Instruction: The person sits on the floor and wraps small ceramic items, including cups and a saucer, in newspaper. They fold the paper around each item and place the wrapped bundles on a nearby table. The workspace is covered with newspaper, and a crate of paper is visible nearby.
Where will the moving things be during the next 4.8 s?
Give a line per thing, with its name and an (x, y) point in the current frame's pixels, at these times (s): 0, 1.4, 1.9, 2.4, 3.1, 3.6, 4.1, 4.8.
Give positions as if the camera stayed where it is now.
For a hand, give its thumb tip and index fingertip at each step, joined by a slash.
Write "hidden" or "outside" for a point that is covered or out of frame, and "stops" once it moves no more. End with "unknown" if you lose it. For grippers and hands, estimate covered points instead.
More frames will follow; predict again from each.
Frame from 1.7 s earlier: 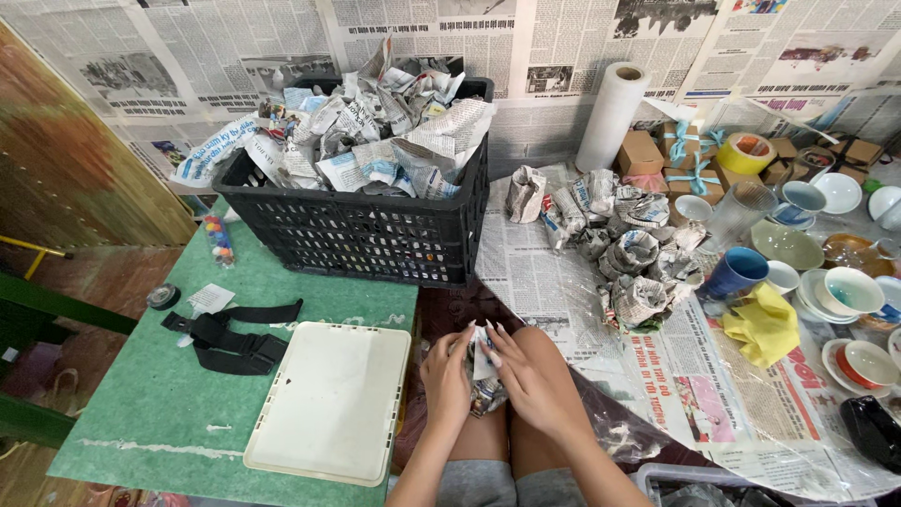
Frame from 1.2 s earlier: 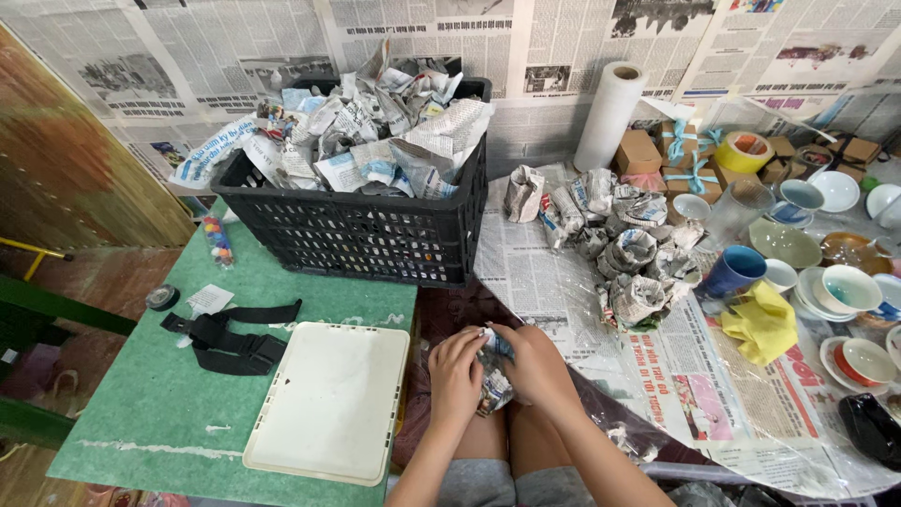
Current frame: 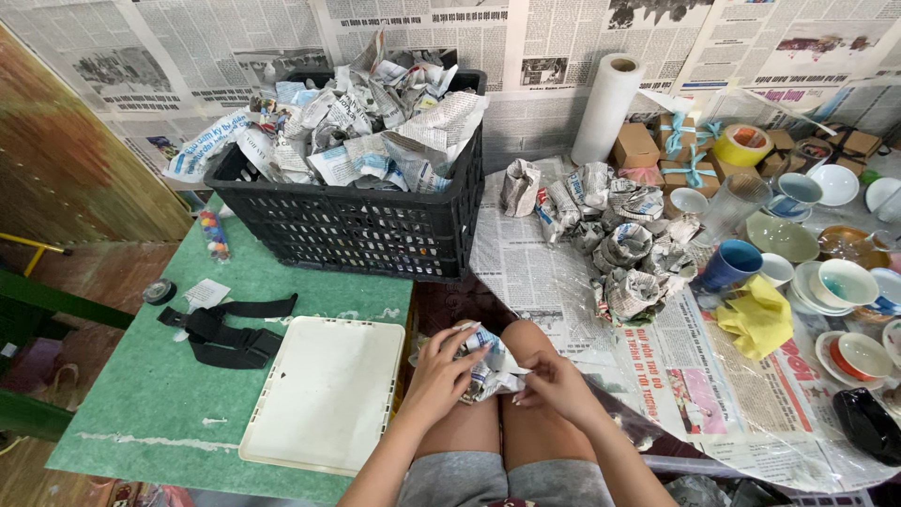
newspaper-wrapped saucer: (489, 366) (470, 362) (475, 363) (457, 359) (474, 359) stops
left hand: (468, 374)/(488, 350) (460, 368)/(481, 350) (462, 370)/(488, 341) (384, 336)/(390, 319) (460, 342)/(454, 331) (458, 353)/(474, 341) (462, 363)/(462, 345) (469, 396)/(460, 384)
right hand: (523, 375)/(519, 368) (493, 394)/(487, 378) (484, 403)/(475, 369) (488, 404)/(485, 387) (490, 405)/(489, 392) (482, 405)/(481, 344) (484, 399)/(479, 361) (485, 407)/(497, 386)

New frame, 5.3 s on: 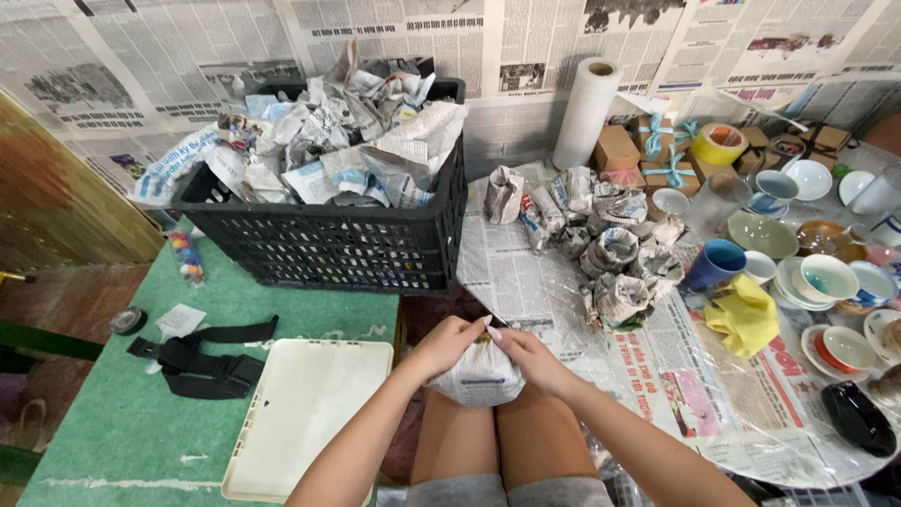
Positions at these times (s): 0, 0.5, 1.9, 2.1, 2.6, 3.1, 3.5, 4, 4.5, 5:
newspaper-wrapped saucer: (477, 370) (497, 402) (623, 338) (647, 338) (681, 342) (697, 320) (678, 304) (681, 296) stops
blue ceramic cup: (714, 265) (714, 265) (714, 265) (714, 265) (714, 265) (714, 265) (714, 265) (704, 253) (734, 224) (547, 255)
left hand: (488, 323)/(478, 347) (499, 349)/(512, 363) (573, 299)/(599, 308) (589, 299)/(620, 308) (610, 333)/(644, 333) (650, 322)/(632, 330) (660, 341)/(644, 327) (676, 341)/(654, 315) (611, 333)/(611, 311) (540, 289)/(525, 264)
right hand: (496, 336)/(481, 344) (520, 352)/(499, 360) (658, 345)/(630, 336) (700, 349)/(656, 339) (734, 377)/(701, 355) (746, 313)/(714, 306) (702, 282)/(700, 296) (684, 270)/(707, 263) (716, 246)/(733, 242) (548, 272)/(555, 262)

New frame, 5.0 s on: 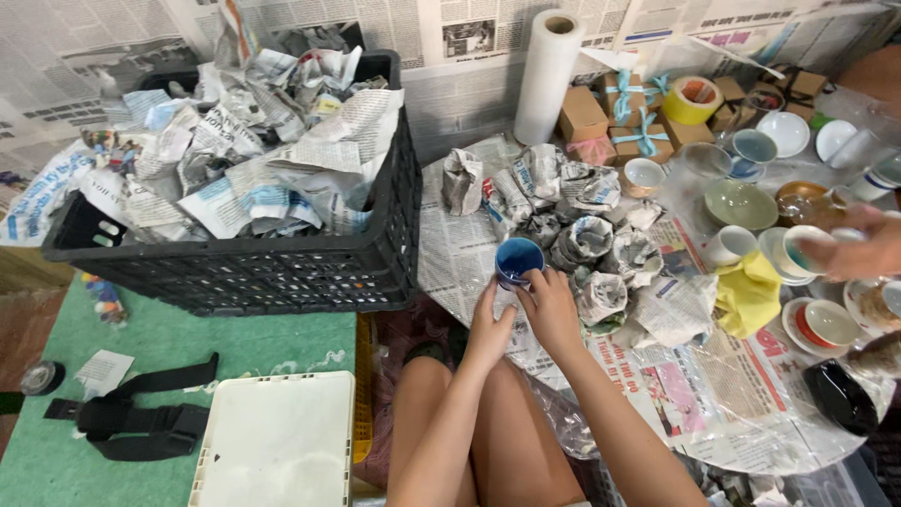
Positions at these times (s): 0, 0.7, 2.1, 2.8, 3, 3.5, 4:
newspaper sheet with blue headline: (342, 144) (342, 144) (227, 275) (393, 345) (414, 363) (445, 391) (464, 430)
left hand: (513, 306)/(495, 276) (486, 310)/(477, 288) (212, 333)/(226, 310) (371, 408)/(390, 371) (401, 416)/(426, 379) (385, 415)/(387, 394) (394, 431)/(351, 414)
right hand: (520, 292)/(527, 280) (508, 310)/(524, 276) (332, 392)/(316, 362) (488, 394)/(480, 370) (480, 460)/(484, 382) (558, 381)/(552, 372) (544, 392)/(545, 389)

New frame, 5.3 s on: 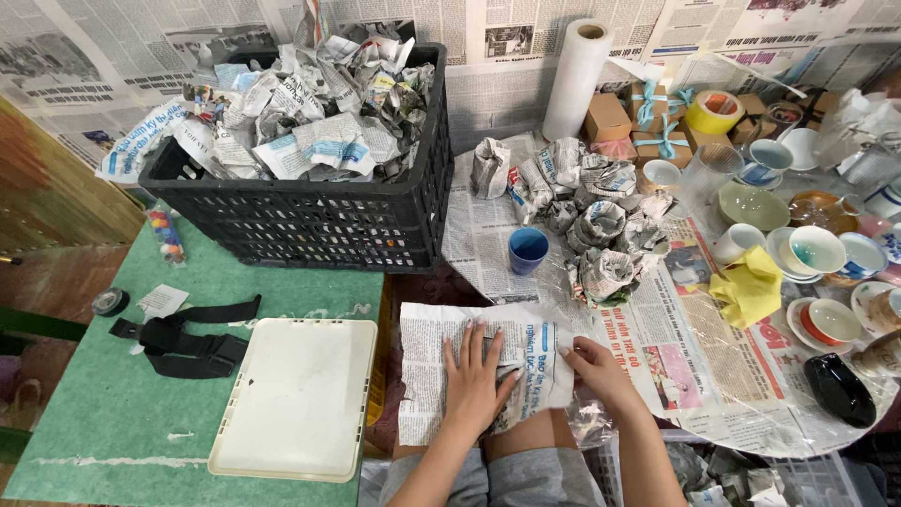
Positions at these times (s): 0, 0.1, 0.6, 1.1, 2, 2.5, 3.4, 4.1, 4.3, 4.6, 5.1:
blue ceramic cup: (527, 251) (527, 251) (527, 251) (527, 251) (558, 268) (492, 360) (465, 341) hidden hidden hidden hidden
newspaper sheet with blue headline: (481, 366) (487, 369) (483, 363) (481, 366) (473, 365) (461, 385) (465, 366) (490, 356) (486, 352) (483, 339) (471, 323)
left hand: (517, 373)/(497, 331) (517, 372)/(497, 331) (518, 356)/(494, 320) (524, 361)/(510, 322) (531, 360)/(500, 314) (403, 361)/(372, 356) (431, 342)/(440, 333) (487, 357)/(494, 328) (482, 347)/(483, 323) (468, 336)/(464, 318) (448, 337)/(440, 322)
right hand: (564, 350)/(561, 349) (564, 349)/(561, 346) (554, 362)/(551, 362) (553, 347)/(580, 315) (576, 293)/(576, 276) (491, 346)/(504, 341) (460, 348)/(472, 312) (505, 363)/(506, 332) (504, 367)/(500, 341) (468, 400)/(486, 343) (479, 368)/(468, 321)

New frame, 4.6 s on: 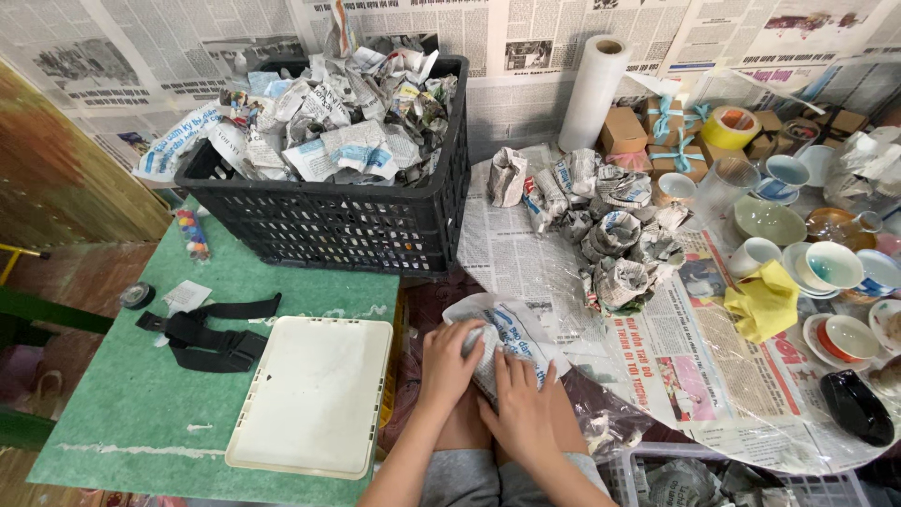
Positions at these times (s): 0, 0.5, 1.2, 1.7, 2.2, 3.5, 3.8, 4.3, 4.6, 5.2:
newspaper sheet with blue headline: (497, 344) (486, 327) (481, 348) (487, 346) (484, 346) (512, 344) stops
left hand: (483, 340)/(480, 322) (462, 341)/(455, 325) (490, 370)/(478, 340) (477, 332)/(466, 318) (475, 345)/(464, 319) (525, 364)/(528, 345) (544, 374)/(538, 360) (552, 381)/(541, 375) (543, 381)/(541, 372) (541, 374)/(532, 365)
right hand: (481, 403)/(500, 347) (492, 372)/(483, 325) (499, 393)/(497, 342) (490, 382)/(496, 338) (487, 374)/(487, 323) (506, 366)/(528, 329) (513, 367)/(530, 333) (515, 383)/(545, 345) (511, 368)/(547, 327) (504, 367)/(527, 332)

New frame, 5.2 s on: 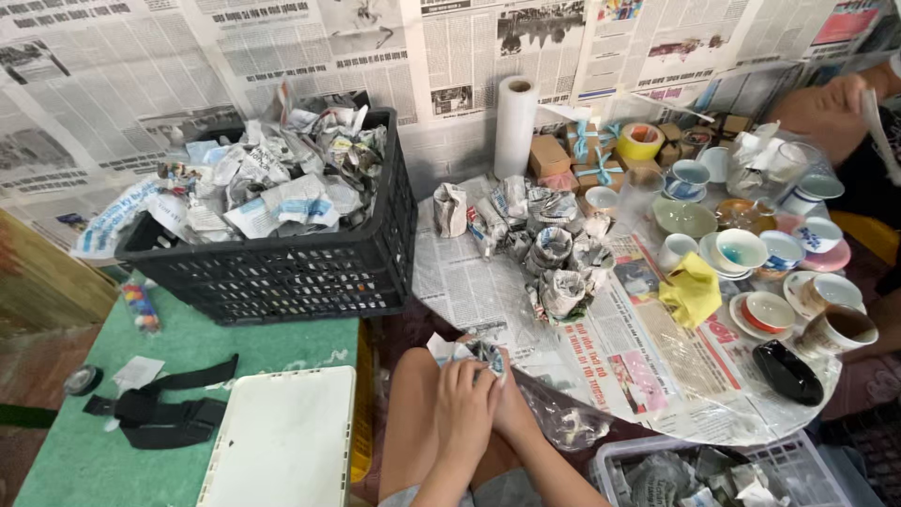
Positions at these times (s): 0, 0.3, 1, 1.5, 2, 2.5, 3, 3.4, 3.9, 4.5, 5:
newspaper sheet with blue headline: (473, 356) (469, 354) (470, 356) (482, 364) (476, 374) (474, 374) (477, 370) (489, 368) (491, 371) (492, 346) (507, 289)
left hand: (499, 381)/(490, 374) (500, 385)/(487, 378) (426, 361)/(411, 341) (470, 365)/(468, 334) (457, 351)/(462, 354) (466, 358)/(475, 337) (481, 362)/(476, 341) (491, 357)/(476, 324) (472, 338)/(449, 316) (468, 346)/(472, 323) (507, 316)/(485, 276)
right hand: (467, 382)/(485, 345) (469, 383)/(484, 342) (466, 391)/(493, 367) (465, 395)/(491, 370) (459, 407)/(475, 371) (478, 390)/(479, 385) (485, 388)/(508, 340) (488, 381)/(502, 341) (508, 359)/(489, 344) (524, 334)/(504, 330) (531, 276)/(512, 281)

